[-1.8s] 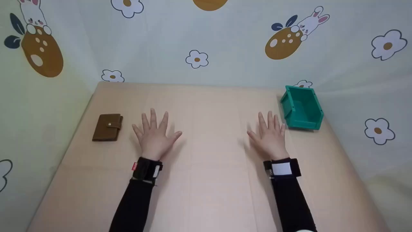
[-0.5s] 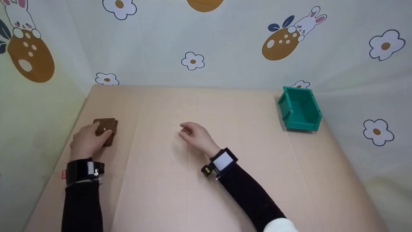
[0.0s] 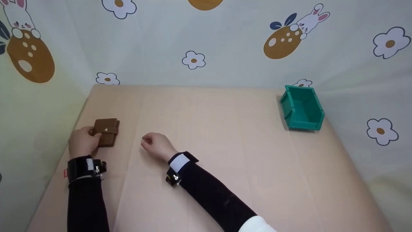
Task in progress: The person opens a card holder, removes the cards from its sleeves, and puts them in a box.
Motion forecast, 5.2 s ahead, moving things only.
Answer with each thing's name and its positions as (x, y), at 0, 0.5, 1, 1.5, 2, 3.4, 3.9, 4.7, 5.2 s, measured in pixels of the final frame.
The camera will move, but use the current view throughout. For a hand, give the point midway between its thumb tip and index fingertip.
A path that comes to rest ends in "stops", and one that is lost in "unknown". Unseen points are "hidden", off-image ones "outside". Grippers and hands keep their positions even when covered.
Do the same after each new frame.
brown card holder: (106, 132) (125, 142) (131, 140) (185, 131) (214, 134) stops
left hand: (95, 134) (114, 146) (119, 141) (171, 135) (201, 137) stops
right hand: (141, 142) (136, 144) (142, 142) (193, 133) (222, 135) (220, 135) (221, 130) (213, 134) (213, 133)

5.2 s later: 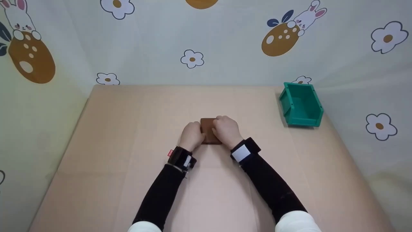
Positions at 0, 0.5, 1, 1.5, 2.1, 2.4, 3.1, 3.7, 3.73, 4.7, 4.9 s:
left hand: (200, 135) (200, 135) (200, 135) (200, 134) (200, 134) (200, 135) (200, 135) (200, 135) (200, 135) (203, 130) (207, 130)
right hand: (213, 131) (214, 131) (214, 130) (214, 130) (218, 127) (223, 125) (231, 127) (233, 131) stops

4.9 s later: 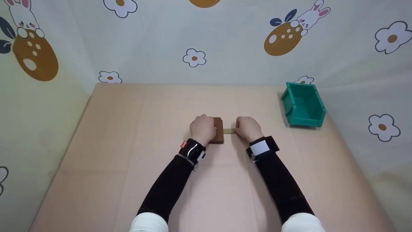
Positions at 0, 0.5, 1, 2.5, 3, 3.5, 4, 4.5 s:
brown card holder: (214, 130) (213, 130) (212, 130) (212, 130) (214, 130) (211, 131) (207, 130) (205, 130)
left hand: (209, 129) (217, 132) (219, 132) (218, 133) (216, 132) (201, 130) (180, 134) (176, 138)

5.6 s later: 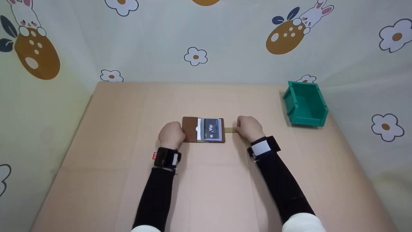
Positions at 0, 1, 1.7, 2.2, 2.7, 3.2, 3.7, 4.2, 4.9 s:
left hand: (177, 138) (177, 138) (177, 138) (177, 139) (177, 138) (185, 134) (198, 130) (198, 132) (201, 132)
right hand: (235, 130) (222, 128) (217, 130) stops

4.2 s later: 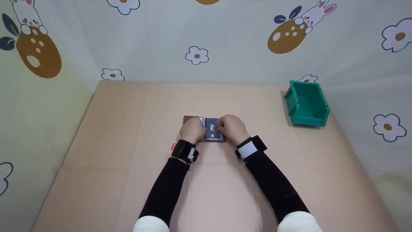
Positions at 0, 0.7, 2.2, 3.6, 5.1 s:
black VIP card: (212, 128) (213, 128) (208, 128) (195, 126) (207, 118)
left hand: (199, 131) (202, 131) (197, 132) (184, 130) (195, 123)
right hand: (217, 131) (217, 131) (219, 131) (218, 131) (219, 119)

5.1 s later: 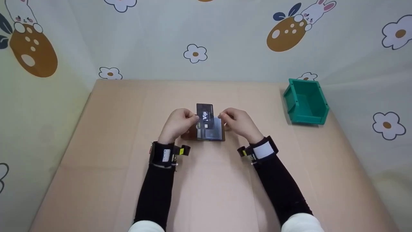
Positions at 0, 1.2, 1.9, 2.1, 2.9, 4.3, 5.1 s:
black VIP card: (205, 117) (207, 119) (218, 116) (223, 116) (267, 106) (308, 103) (303, 110)
left hand: (194, 122) (196, 123) (191, 123) (183, 125) (181, 132) stops
right hand: (217, 118) (212, 124) (222, 122) (228, 121) (271, 109) (317, 105) (309, 102)

